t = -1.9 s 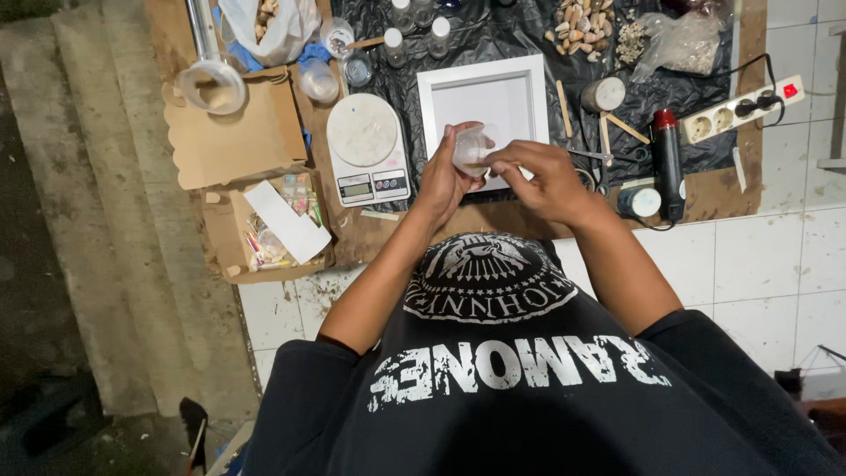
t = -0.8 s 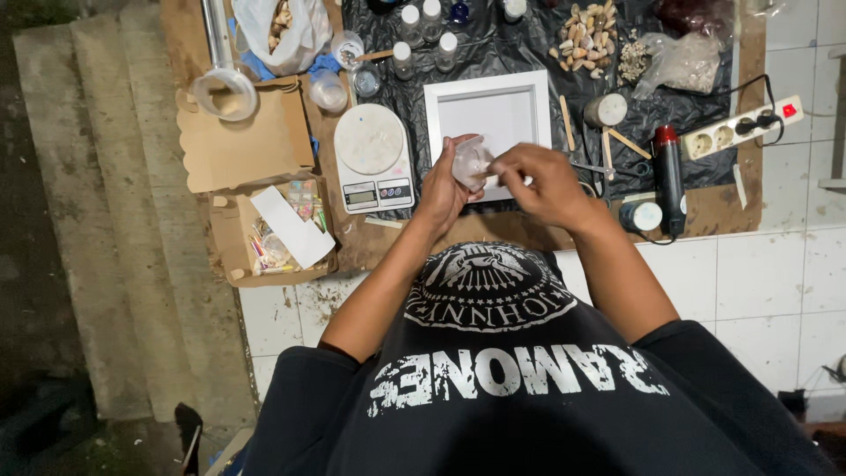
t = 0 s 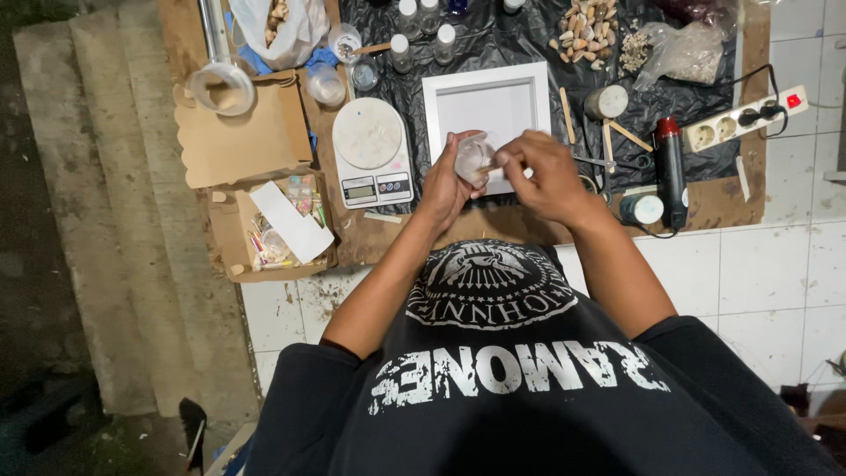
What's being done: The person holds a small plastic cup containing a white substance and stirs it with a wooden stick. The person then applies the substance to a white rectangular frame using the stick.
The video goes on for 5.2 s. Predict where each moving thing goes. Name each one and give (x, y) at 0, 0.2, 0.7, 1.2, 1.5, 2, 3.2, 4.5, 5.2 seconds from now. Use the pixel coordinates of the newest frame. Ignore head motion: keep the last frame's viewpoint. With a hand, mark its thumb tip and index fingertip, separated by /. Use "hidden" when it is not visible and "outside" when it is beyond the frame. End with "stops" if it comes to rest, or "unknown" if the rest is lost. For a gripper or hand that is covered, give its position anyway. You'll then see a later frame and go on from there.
small translucent plastic cup: (475, 161) (474, 162) (476, 160) (474, 160) (477, 158) (475, 160) (472, 157) (462, 145) (505, 124)
wooden stirring stick: (490, 167) (491, 147) (485, 170) (496, 154) (500, 151) (493, 147) (491, 152) (490, 141) (527, 124)
left hand: (450, 133)/(481, 132) (452, 135)/(482, 134) (454, 133)/(485, 133) (451, 134)/(483, 133) (455, 130)/(488, 130) (451, 134)/(481, 134) (448, 134)/(478, 130) (444, 118)/(474, 125) (460, 165)/(457, 167)
right hand: (504, 152)/(501, 158) (505, 143)/(494, 147) (495, 161)/(494, 168) (512, 147)/(507, 153) (516, 145)/(514, 152) (512, 148)/(504, 151) (498, 150)/(492, 155) (487, 140)/(491, 134) (527, 118)/(530, 121)

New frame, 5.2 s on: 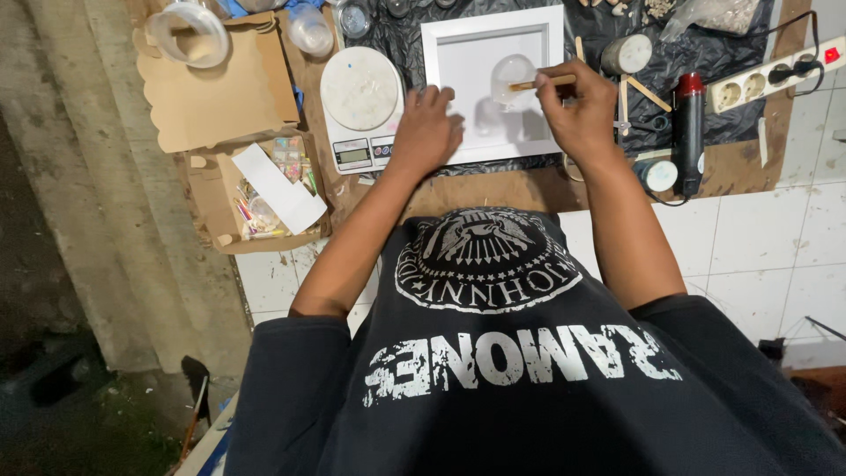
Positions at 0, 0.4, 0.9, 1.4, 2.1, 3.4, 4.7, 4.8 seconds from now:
small translucent plastic cup: (514, 82) (524, 92) (476, 100) (478, 116) (465, 105) (457, 120) (449, 112) (447, 112)
wooden stirring stick: (539, 83) (549, 92) (500, 101) (503, 112) (496, 110) (487, 131) (485, 124) (482, 123)
left hand: (461, 127)/(457, 129) (468, 148)/(453, 128) (460, 78)/(456, 71) (471, 80)/(478, 109) (467, 88)/(464, 94) (457, 101)/(449, 110) (441, 95)/(442, 106) (435, 95)/(442, 106)
right hand: (540, 76)/(543, 79) (550, 86)/(554, 91) (497, 100)/(497, 96) (499, 111)/(501, 108) (492, 117)/(494, 108) (492, 134)/(489, 128) (494, 122)/(492, 119) (491, 119)/(488, 119)

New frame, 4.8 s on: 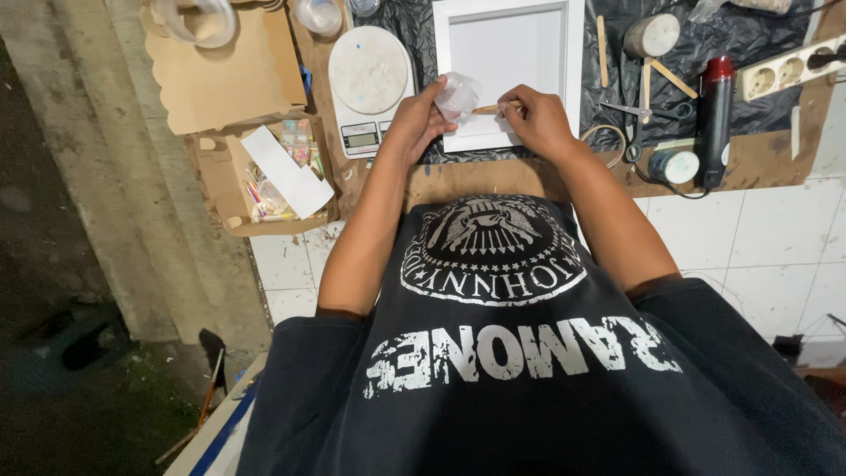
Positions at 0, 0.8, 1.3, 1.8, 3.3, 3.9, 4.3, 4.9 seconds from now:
small translucent plastic cup: (457, 97) (424, 112) stops
wooden stirring stick: (494, 108) (487, 104) (485, 100) stops
left hand: (445, 79)/(453, 90) (404, 99)/(422, 104) (401, 103)/(421, 106) stops

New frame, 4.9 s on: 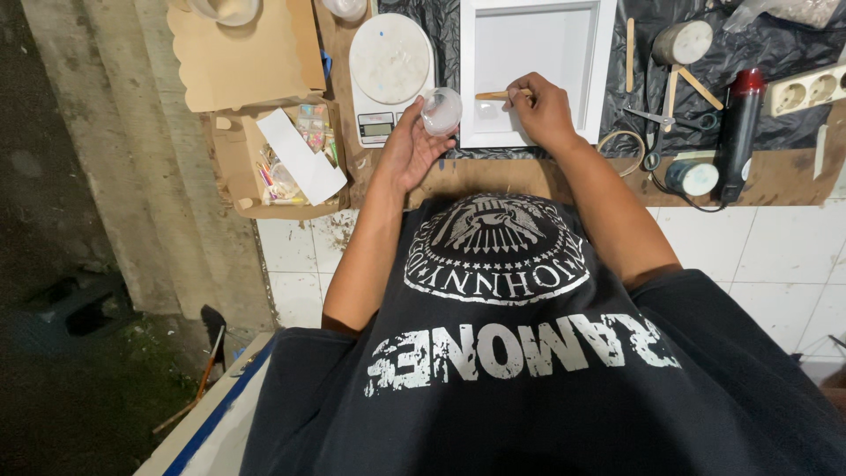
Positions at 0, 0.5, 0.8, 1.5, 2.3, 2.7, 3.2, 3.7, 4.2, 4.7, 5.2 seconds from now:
wooden stirring stick: (500, 95) (502, 103) (505, 112) (505, 115) (500, 100) (500, 101) (502, 107) (500, 105) (502, 107) (500, 94) (511, 108)
right hand: (514, 90)/(510, 93) (515, 99)/(512, 102) (517, 106)/(512, 109) (516, 109)/(512, 111) (514, 95)/(508, 100) (513, 97)/(508, 100) (514, 102)/(510, 106) (512, 99)/(508, 103) (513, 101)/(510, 105) (517, 90)/(510, 94) (524, 102)/(517, 106)

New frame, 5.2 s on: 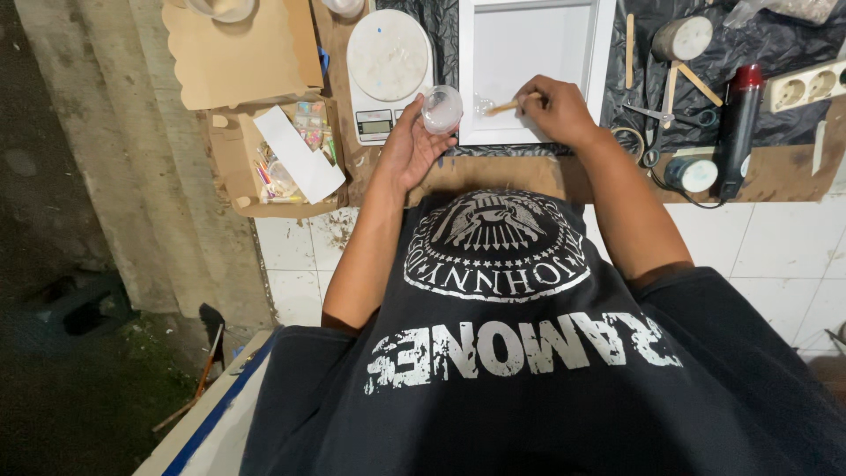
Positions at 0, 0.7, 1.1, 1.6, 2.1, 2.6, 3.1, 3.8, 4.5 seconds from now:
wooden stirring stick: (510, 104) (499, 105) (496, 109) (497, 110) (498, 114) (510, 99) (506, 96) (503, 89) (506, 88)
right hand: (524, 98)/(517, 102) (512, 97)/(506, 101) (509, 101)/(504, 106) (509, 102)/(504, 106) (509, 106)/(504, 109) (523, 91)/(516, 95) (519, 84)/(511, 90) (515, 75)/(509, 80) (521, 69)/(511, 75)

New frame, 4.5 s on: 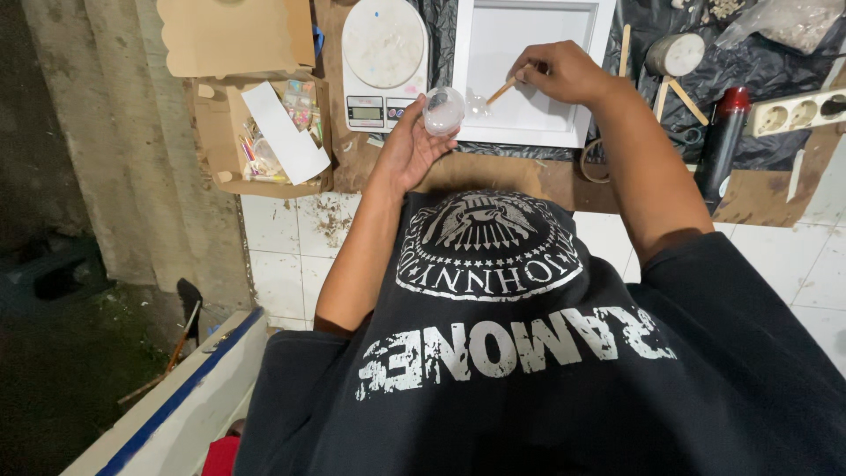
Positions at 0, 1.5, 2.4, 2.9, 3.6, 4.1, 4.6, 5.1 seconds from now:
small translucent plastic cup: (444, 110) (471, 99) (466, 101) (464, 98) (464, 98) (461, 98) (464, 98) (468, 98)
wooden stirring stick: (505, 89) (530, 99) (511, 97) (528, 106) (515, 101) (512, 93) (511, 95) (534, 89)
left hand: (424, 99)/(446, 103) (452, 90)/(462, 94) stops
right hand: (521, 71)/(511, 76) (549, 90)/(545, 95) (521, 86)/(516, 86) (539, 93)/(534, 93) (525, 90)/(520, 89) (522, 81)/(520, 82) (523, 81)/(521, 84) (551, 75)/(546, 80)

